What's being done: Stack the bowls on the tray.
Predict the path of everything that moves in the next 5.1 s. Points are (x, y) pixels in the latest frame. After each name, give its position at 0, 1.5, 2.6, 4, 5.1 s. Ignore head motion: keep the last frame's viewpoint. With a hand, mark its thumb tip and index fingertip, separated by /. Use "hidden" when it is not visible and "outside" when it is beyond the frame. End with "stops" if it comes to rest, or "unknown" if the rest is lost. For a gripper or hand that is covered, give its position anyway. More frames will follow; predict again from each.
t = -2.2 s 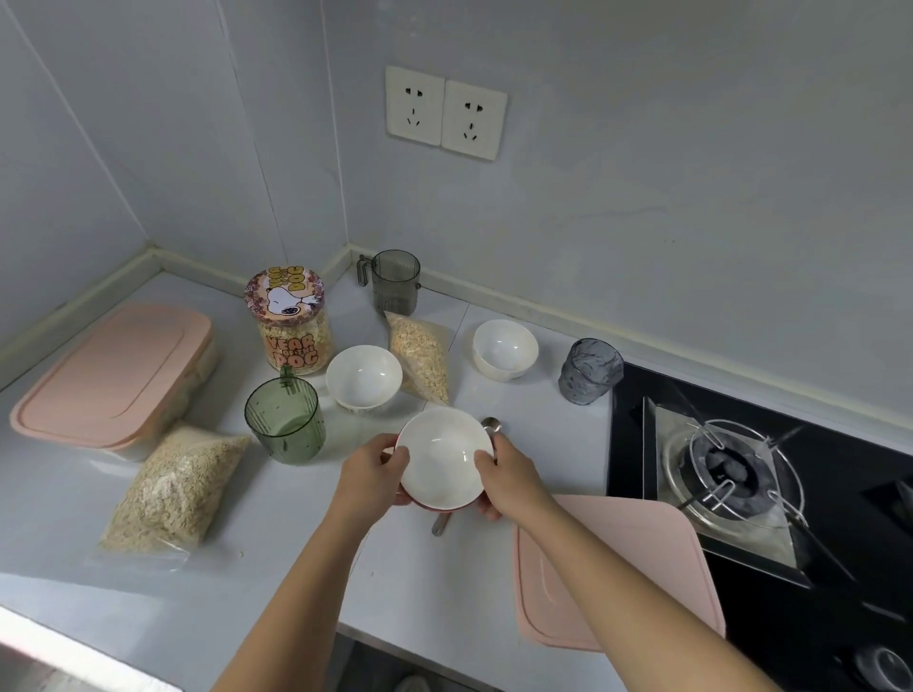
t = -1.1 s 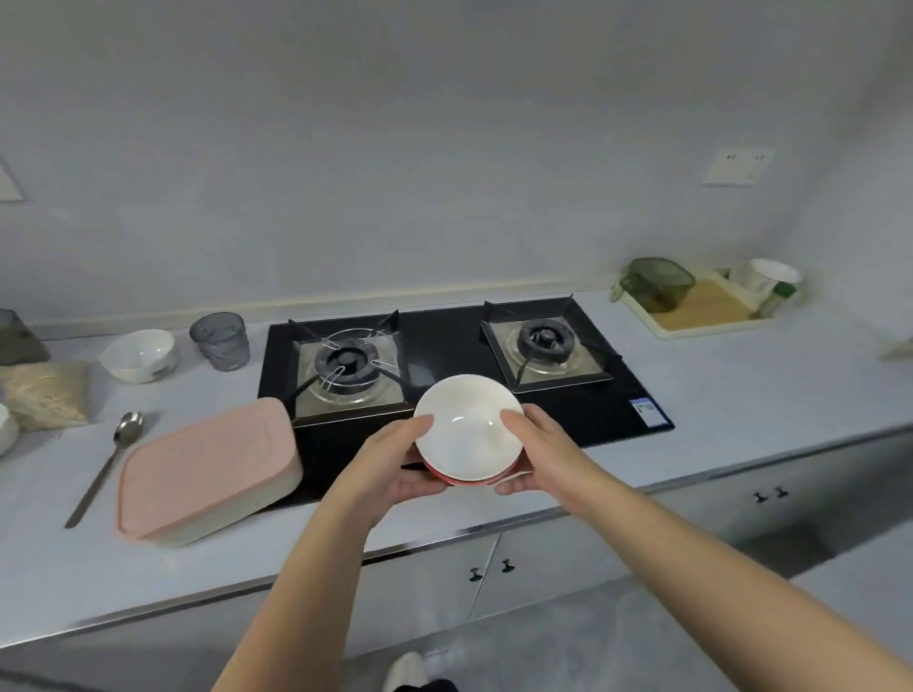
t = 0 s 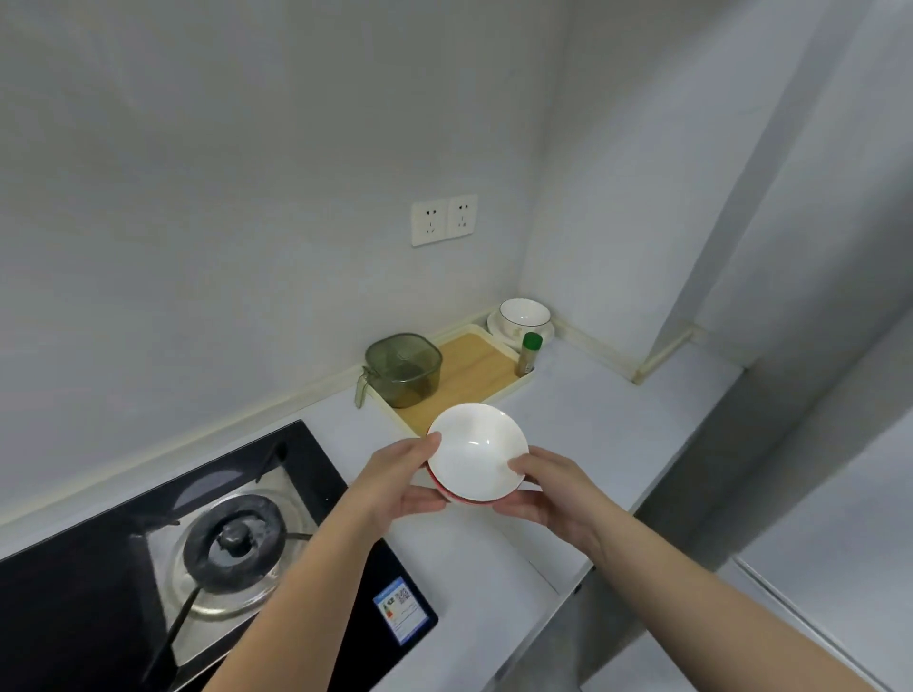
red bowls with white interior: (476, 454) (541, 280) (539, 287) (565, 306) hidden
left hand: (440, 433)/(438, 439) (512, 302)/(510, 305) (502, 308)/(505, 307) (379, 474)/(393, 473) unknown
right hand: (508, 467)/(497, 456) (540, 304)/(540, 305) (546, 312)/(547, 308) (454, 418)/(450, 425) unknown

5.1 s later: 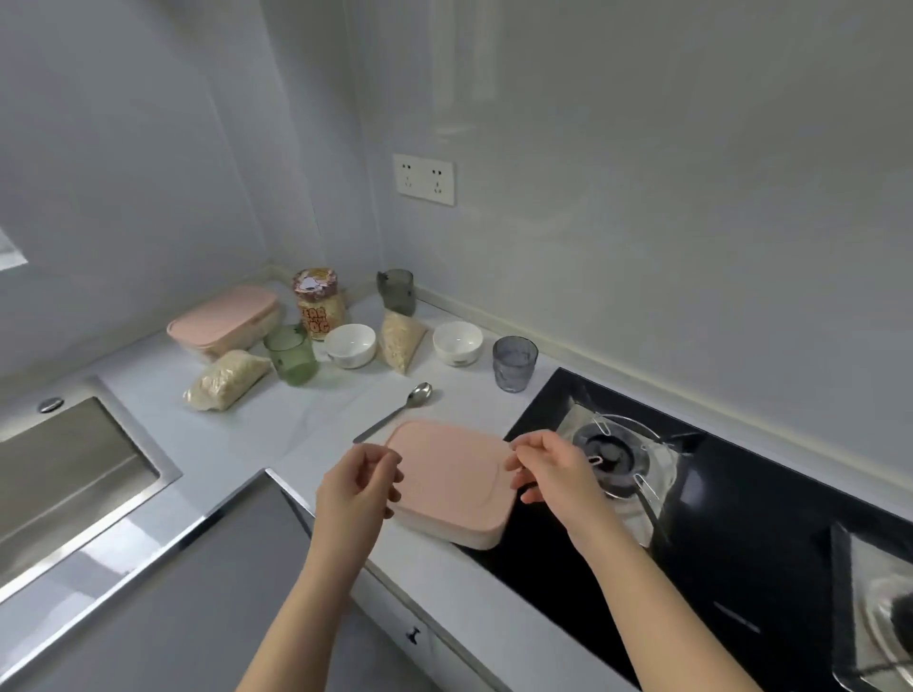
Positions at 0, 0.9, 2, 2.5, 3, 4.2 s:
white bowl: (349, 345) (344, 332) (324, 391) (327, 393) (330, 373) outside
white bowl: (458, 342) (443, 326) (329, 364) (330, 365) (333, 343) outside
left hand: (389, 461)/(401, 466) (347, 358)/(346, 365) (315, 375)/(326, 389) (320, 372)/(331, 382) (321, 345)/(336, 358) outside
right hand: (522, 452)/(510, 450) (452, 348)/(455, 358) (370, 371)/(374, 377) (374, 375)/(378, 384) (373, 349)/(375, 360) outside

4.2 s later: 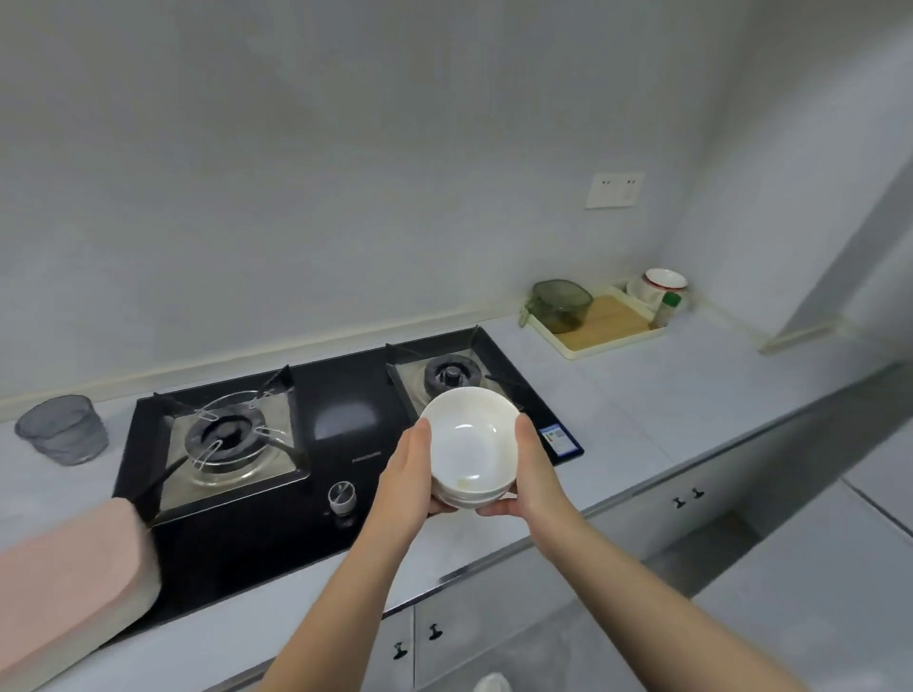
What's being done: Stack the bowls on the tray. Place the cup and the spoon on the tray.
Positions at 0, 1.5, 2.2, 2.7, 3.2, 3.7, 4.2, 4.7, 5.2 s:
white bowl: (471, 494) (690, 260) (672, 278) stops
white bowl: (471, 441) (683, 253) (662, 275) (664, 273) (662, 274) (671, 263) stops
left hand: (420, 416)/(436, 424) (679, 231)/(675, 248) (652, 258)/(656, 264) (652, 255)/(658, 256) (651, 257)/(655, 263) (664, 247)/(655, 247) (636, 274)/(647, 269) (594, 320)/(611, 313) (457, 349)/(474, 336)
right hand: (515, 418)/(501, 429) (706, 240)/(699, 253) (687, 263)/(685, 272) (690, 268)/(694, 271) (690, 273)/(693, 271) (694, 247)/(695, 248) (673, 269)/(669, 262) (649, 311)/(639, 306) (518, 320)/(505, 318)

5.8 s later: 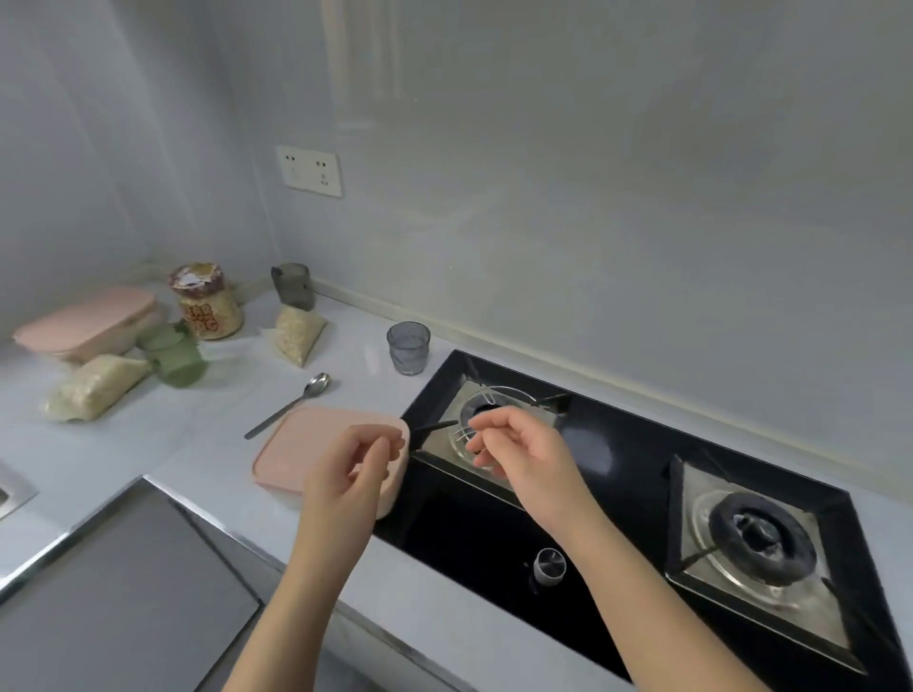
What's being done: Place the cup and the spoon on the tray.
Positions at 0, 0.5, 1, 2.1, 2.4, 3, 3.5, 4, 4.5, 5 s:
green ribbed mug: (174, 354) (174, 354) (174, 354) (186, 334) (198, 340) (201, 347) (186, 372) (191, 371) (211, 347) (439, 529)
smoky gray ribbed mug: (294, 285) (294, 285) (294, 285) (294, 285) (288, 285) (267, 270) (239, 380) (238, 377) (285, 362) (567, 631)
left hand: (380, 445)/(405, 442) (150, 419)/(168, 413) (100, 358)/(112, 350) (191, 334)/(181, 303) (198, 344)/(200, 306) (198, 353)/(202, 319) (179, 379)/(191, 340) (182, 376)/(186, 342) (198, 371)/(205, 311) (424, 586)/(454, 478)
right hand: (490, 430)/(468, 425) (272, 400)/(253, 394) (218, 353)/(202, 349) (264, 297)/(276, 283) (268, 284)/(282, 255) (243, 262)/(261, 231) (203, 364)/(241, 341) (244, 358)/(213, 342) (260, 378)/(282, 317) outside/(616, 605)

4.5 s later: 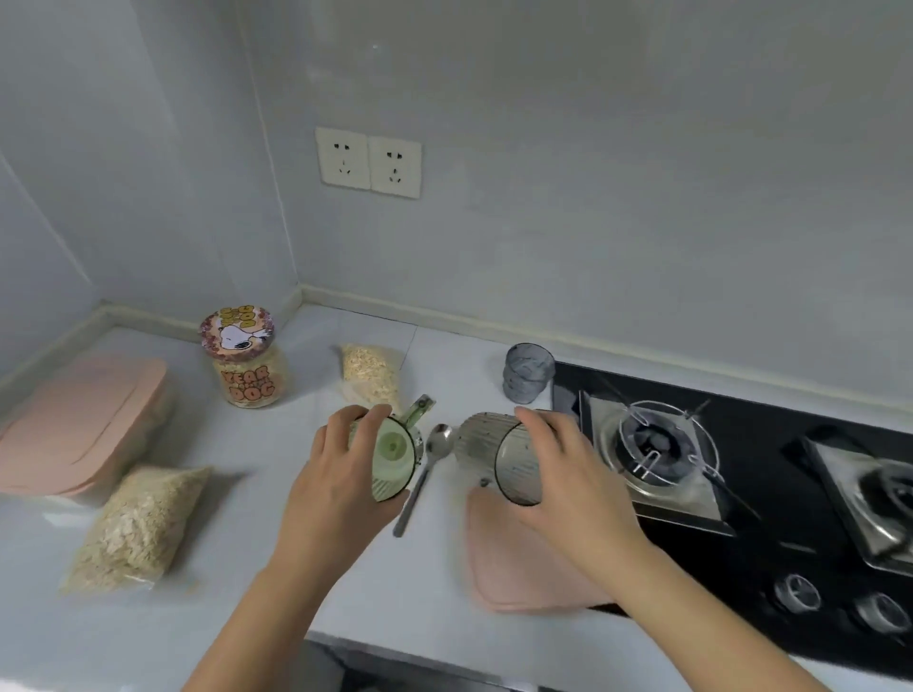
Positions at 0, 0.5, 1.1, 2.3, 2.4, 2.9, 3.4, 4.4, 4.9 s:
green ribbed mug: (391, 455) outside outside outside outside outside outside stops
smoky gray ribbed mug: (501, 454) outside outside outside outside outside stops
left hand: (401, 499)/(388, 412) outside outside outside outside outside outside outside outside
right hand: (507, 493)/(516, 406) outside outside outside outside outside outside outside outside

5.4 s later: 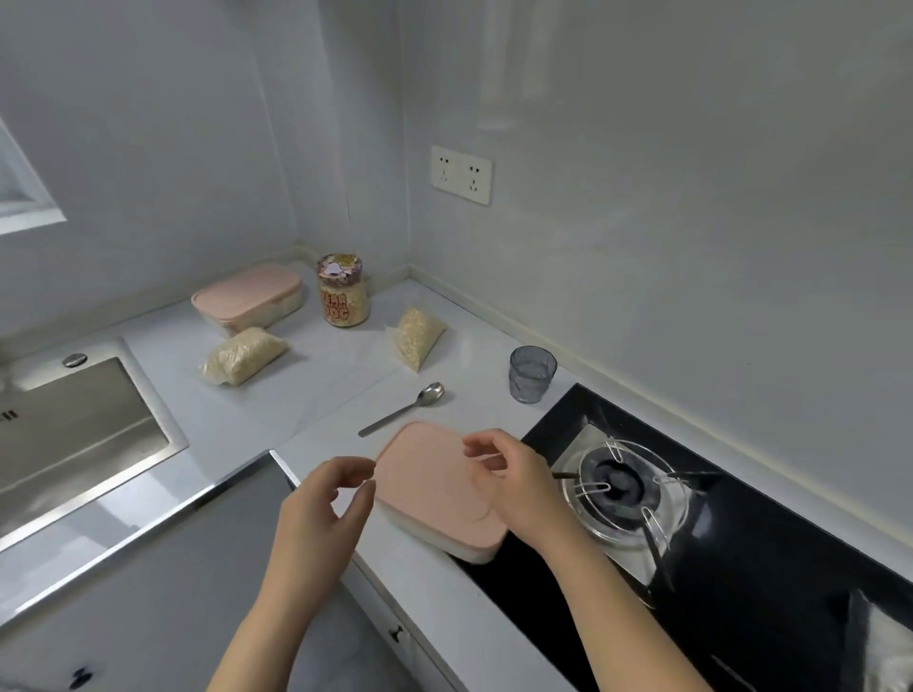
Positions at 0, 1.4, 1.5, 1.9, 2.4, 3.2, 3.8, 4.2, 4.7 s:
blue-gray textured tumbler: (531, 374) (531, 374) (531, 374) (531, 374) (542, 372) (492, 404) outside outside hidden
metal spoon: (404, 408) (394, 412) (396, 415) (470, 350) (589, 383) (581, 465) outside hidden hidden
left hand: (370, 485)/(381, 471) (306, 372)/(311, 371) (318, 371)/(324, 371) (410, 358)/(416, 357) (538, 388)/(556, 355) (498, 398)/(499, 365) outside outside unknown
right hand: (470, 463)/(461, 443) (423, 399)/(412, 401) (422, 400)/(413, 403) (472, 358)/(468, 359) (593, 387)/(582, 383) (594, 467)/(587, 459) outside unknown

